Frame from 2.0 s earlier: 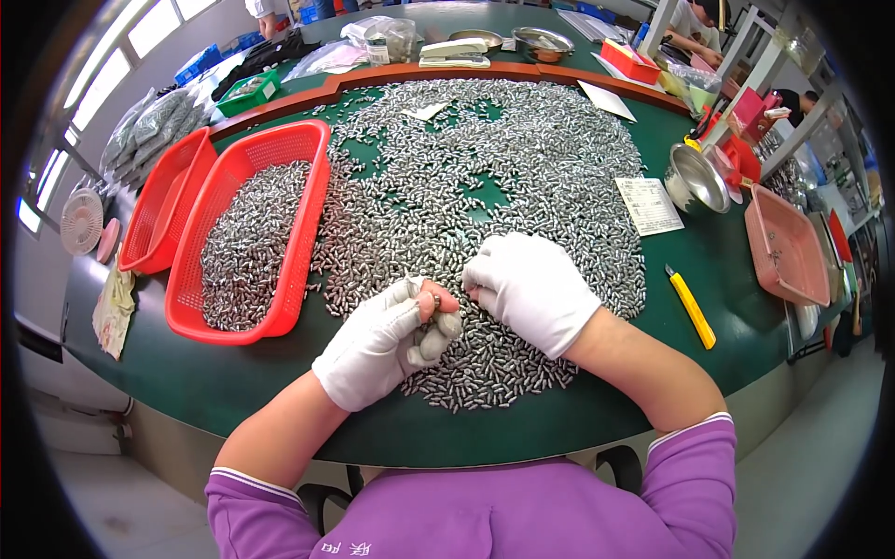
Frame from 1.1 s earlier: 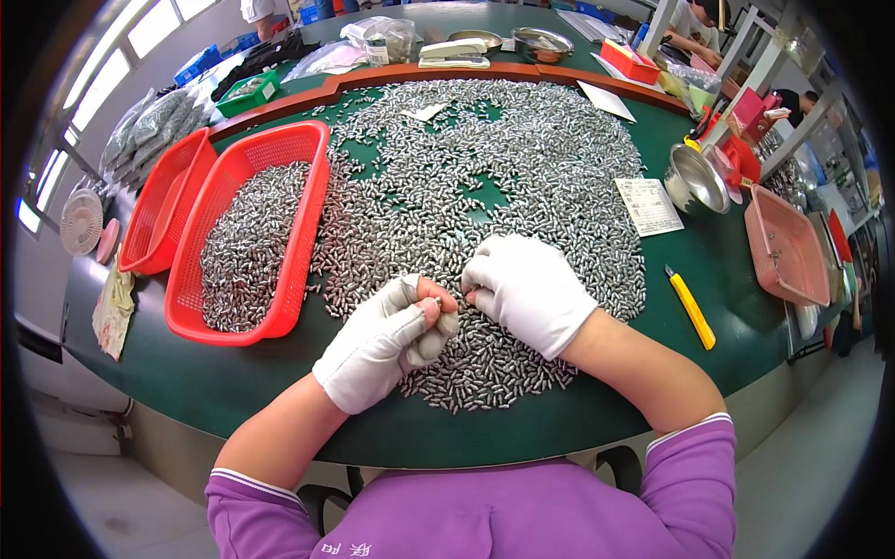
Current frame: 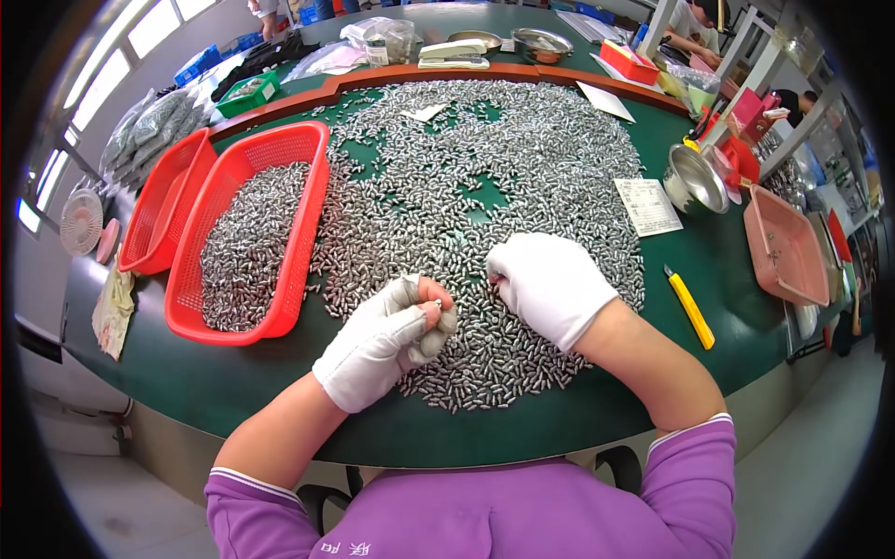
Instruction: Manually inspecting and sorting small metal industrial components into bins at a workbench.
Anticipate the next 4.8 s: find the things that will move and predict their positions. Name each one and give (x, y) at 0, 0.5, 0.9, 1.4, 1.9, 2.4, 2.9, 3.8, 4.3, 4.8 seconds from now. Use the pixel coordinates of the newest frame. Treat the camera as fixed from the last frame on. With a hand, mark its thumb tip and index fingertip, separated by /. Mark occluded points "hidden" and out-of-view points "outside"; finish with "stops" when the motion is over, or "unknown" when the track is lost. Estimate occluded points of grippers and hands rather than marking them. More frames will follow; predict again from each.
small silver metal pin: (495, 284) (447, 307) (440, 301) (440, 302) hidden hidden hidden hidden hidden hidden
small silver metal pin: hidden hidden hidden (476, 305) (444, 309) (438, 301) hidden hidden hidden hidden
small silver metal pin: hidden hidden hidden hidden hidden (465, 311) (446, 301) stops
right hand: (499, 281)/(503, 276) (459, 306)/(438, 292) (482, 314)/(484, 304) (486, 306)/(490, 296) (454, 311)/(451, 295) (472, 312)/(471, 302) (463, 302)/(460, 287) (457, 296)/(462, 283) (480, 310)/(480, 295) (477, 302)/(482, 294)

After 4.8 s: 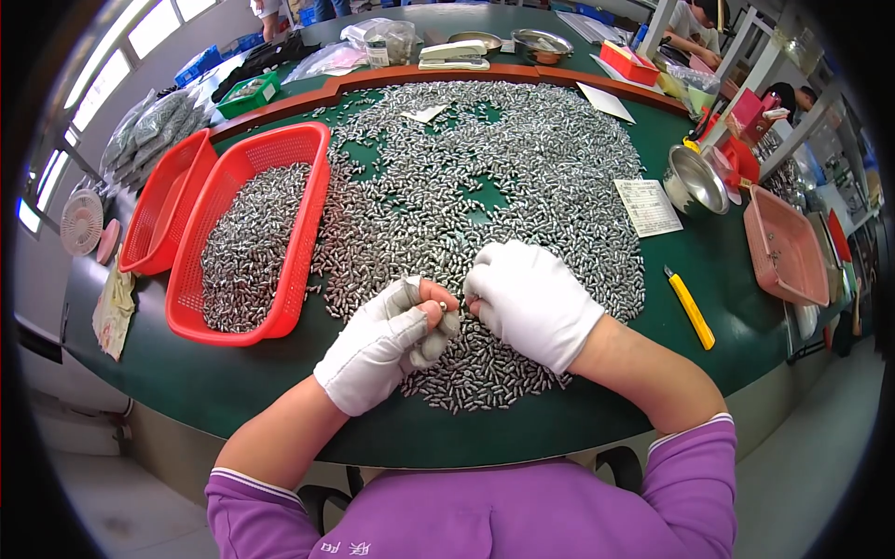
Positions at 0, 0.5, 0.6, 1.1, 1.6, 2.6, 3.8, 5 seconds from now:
handful of small silver metal parts: (432, 330) (433, 335) (432, 332) (430, 332) (433, 336) (432, 328) (432, 330) (401, 313)
small silver metal pin: (467, 305) (447, 304) (442, 304) (437, 311) hidden hidden hidden hidden
small silver metal pin: hidden hidden hidden (466, 290) (446, 311) (441, 306) (441, 308) hidden
left hand: (433, 303)/(447, 302) (435, 309)/(443, 301) (432, 307)/(440, 302) (432, 305)/(443, 303) (435, 312)/(441, 303) (430, 301)/(449, 310) (434, 308)/(449, 309) (404, 277)/(420, 280)
right hand: (478, 302)/(483, 294) (456, 312)/(453, 291) (470, 307)/(467, 287) (475, 296)/(476, 286) (454, 319)/(458, 299) (475, 318)/(478, 306) (481, 318)/(483, 304) (494, 265)/(492, 250)

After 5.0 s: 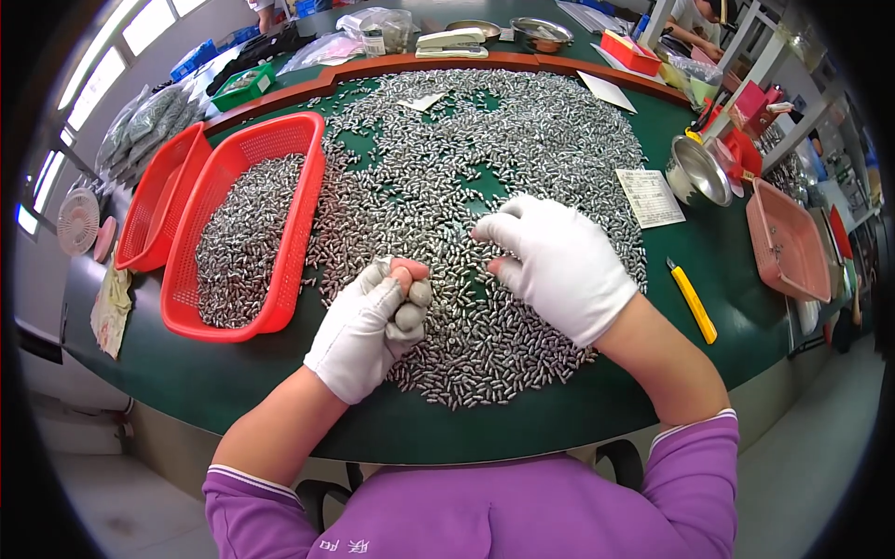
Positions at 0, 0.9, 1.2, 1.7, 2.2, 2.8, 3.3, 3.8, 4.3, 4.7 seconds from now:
handful of small silver metal parts: (399, 306) (401, 304) (401, 302) (426, 319) (430, 333) (425, 314) (433, 331) (428, 321) (424, 321) (430, 327)
small silver metal pin: hidden hidden (496, 308) (457, 270) (442, 307) (434, 288) hidden hidden hidden hidden
small silver metal pin: hidden hidden hidden hidden hidden (470, 299) (446, 302) (438, 294) (434, 295) hidden
small silver metal pin: hidden hidden hidden hidden hidden hidden hidden hidden (487, 293) (447, 301)
left hand: (401, 268)/(418, 271) (399, 269)/(422, 268) (398, 263)/(423, 267) (430, 291)/(437, 292) (443, 314)/(438, 300) (423, 291)/(438, 293) (434, 310)/(450, 297) (431, 295)/(442, 298) (428, 294)/(446, 300) (438, 303)/(450, 295)
right hand: (493, 256)/(492, 240) (511, 283)/(509, 267) (508, 321)/(510, 304) (472, 276)/(472, 259) (450, 312)/(444, 293) (476, 302)/(482, 290) (455, 300)/(450, 288) (475, 299)/(476, 287) (493, 297)/(499, 286) (457, 301)/(456, 287)

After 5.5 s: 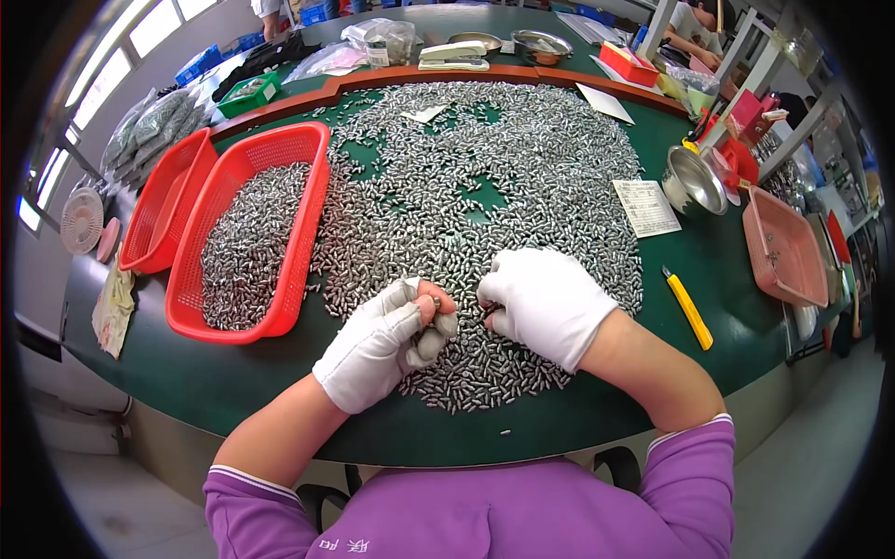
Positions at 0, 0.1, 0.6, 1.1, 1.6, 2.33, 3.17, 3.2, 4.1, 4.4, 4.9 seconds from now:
small silver metal pin: hidden (487, 313) (447, 306) (440, 303) (439, 305) hidden hidden hidden hidden hidden hidden
small silver metal pin: hidden hidden hidden hidden (469, 322) (442, 307) (440, 305) (441, 304) hidden hidden hidden
left hand: (429, 294)/(441, 303) (428, 296)/(441, 304) (434, 311)/(446, 301) (431, 301)/(442, 304) (433, 296)/(442, 307) (440, 318)/(445, 302) (437, 303)/(444, 305) (438, 303)/(444, 305) (436, 302)/(445, 307) (431, 300)/(448, 308) (431, 294)/(442, 305)
right hand: (496, 314)/(501, 304) (495, 314)/(500, 305) (456, 308)/(452, 295) (487, 325)/(489, 312) (479, 326)/(482, 314) (445, 313)/(428, 302) (473, 303)/(479, 293) (473, 304)/(478, 293) (488, 276)/(482, 248) (493, 275)/(496, 266) (520, 253)/(520, 237)

